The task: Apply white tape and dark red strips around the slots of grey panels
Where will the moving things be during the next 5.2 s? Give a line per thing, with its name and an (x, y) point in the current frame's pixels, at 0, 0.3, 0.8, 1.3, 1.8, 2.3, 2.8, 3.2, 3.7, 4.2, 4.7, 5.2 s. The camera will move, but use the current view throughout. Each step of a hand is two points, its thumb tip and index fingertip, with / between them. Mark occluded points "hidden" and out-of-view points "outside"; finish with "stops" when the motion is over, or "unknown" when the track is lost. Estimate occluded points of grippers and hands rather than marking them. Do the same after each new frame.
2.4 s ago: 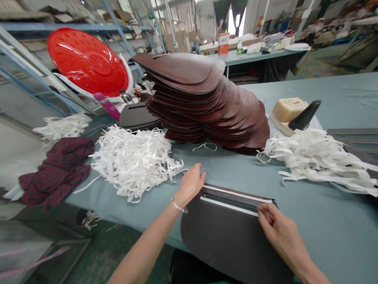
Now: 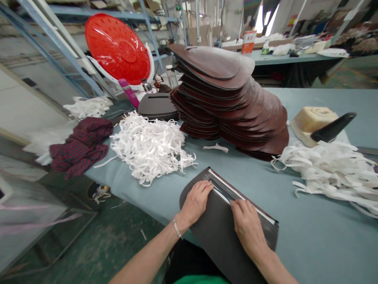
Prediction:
grey slotted panel with dark red reverse: (224, 225) (226, 225) (225, 228) (231, 229) (230, 225) (224, 220) (223, 221) (220, 217) (222, 224) (231, 201) stops
thin white tape strip: (229, 202) (241, 211) (235, 205) (248, 208) (252, 208) (238, 198) (237, 194) (234, 196) (229, 199) (224, 202) stops
left hand: (207, 193)/(216, 187) (210, 195)/(216, 189) (209, 195)/(216, 190) (212, 198)/(219, 191) (226, 213)/(232, 202) (234, 222)/(239, 211) (207, 192)/(212, 185) (206, 192)/(212, 183) (214, 206)/(215, 188) (224, 196)/(229, 191) (184, 166)/(185, 155) (177, 164)/(179, 153)
right hand: (236, 210)/(230, 204) (219, 197)/(214, 193) (254, 234)/(246, 221) (263, 241)/(254, 227) (253, 230)/(247, 218) (250, 229)/(243, 217) (245, 215)/(236, 211) (222, 203)/(213, 192) (223, 207)/(218, 204) (227, 225)/(226, 230) (197, 164)/(193, 157) (222, 179)/(223, 183)

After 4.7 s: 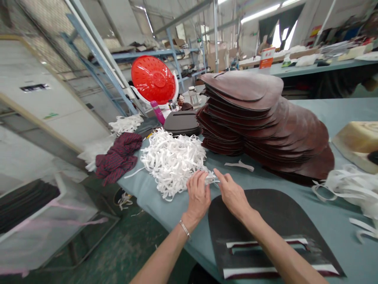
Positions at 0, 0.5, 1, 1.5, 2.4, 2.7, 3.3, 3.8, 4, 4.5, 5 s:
grey slotted panel with dark red reverse: (269, 230) (269, 230) (269, 230) (257, 219) stops
thin white tape strip: hidden (234, 188) (245, 212) (276, 210) (252, 242) (251, 238) (252, 238) (254, 238) (257, 240) (256, 239) (255, 237)
left hand: (208, 185)/(209, 174) (200, 181)/(201, 170) (197, 169)/(197, 162) (221, 208)/(223, 197) (219, 227)/(219, 232) (215, 223)/(216, 226) (215, 222)/(215, 226) (218, 230)/(225, 227) (226, 244)/(231, 228) (217, 240)/(232, 230) (217, 237)/(231, 226)
right hand: (221, 183)/(217, 175) (250, 204)/(251, 209) (270, 233)/(271, 242) (284, 235)/(282, 240) (290, 258)/(295, 266) (293, 259)/(297, 264) (293, 257)/(297, 264) (300, 259)/(299, 267) (302, 262)/(301, 267) (301, 259)/(302, 267) (301, 260)/(300, 261)

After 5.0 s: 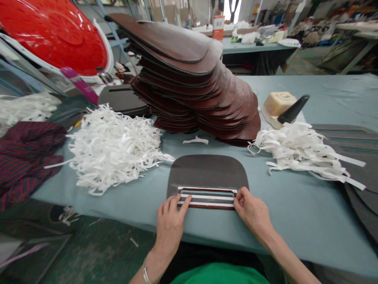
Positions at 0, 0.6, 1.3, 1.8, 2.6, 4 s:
thin white tape strip: (210, 196) (202, 192) (192, 190) (211, 198) (205, 194) (208, 198)
left hand: (178, 209)/(190, 195) (185, 198)/(189, 187) (177, 195)/(179, 188) (178, 194)/(181, 185) (180, 195)/(184, 188) (189, 194)/(192, 181)
right hand: (239, 200)/(239, 200) (218, 193)/(217, 197) (197, 188)/(195, 190) (188, 193)/(184, 191) (232, 205)/(225, 205) (229, 205)/(222, 201)

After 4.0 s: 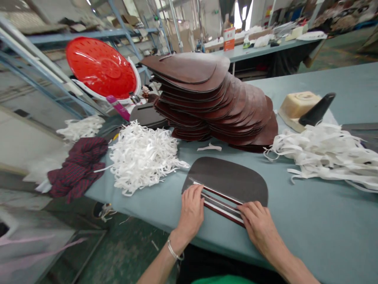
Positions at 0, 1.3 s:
left hand: (202, 199)/(205, 187) (191, 200)/(198, 190)
right hand: (244, 214)/(236, 209) (249, 223)/(243, 221)

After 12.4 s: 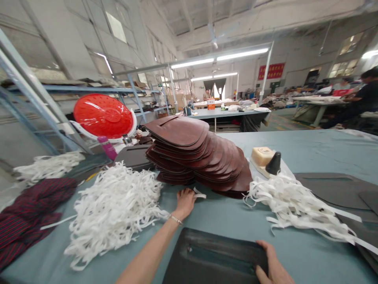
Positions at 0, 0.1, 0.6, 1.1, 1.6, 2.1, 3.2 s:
grey slotted panel: (217, 264) (216, 271) outside stops
wide white tape strip: (200, 194) (205, 208) outside outside (223, 257) (220, 256) hidden
left hand: (196, 196)/(196, 195) (199, 203)/(203, 204) outside outside (186, 251)/(185, 255) (186, 249)/(183, 256) unknown
right hand: (261, 260)/(259, 243) (260, 252)/(264, 234) outside outside (258, 261)/(261, 271) (259, 260)/(262, 271) unknown

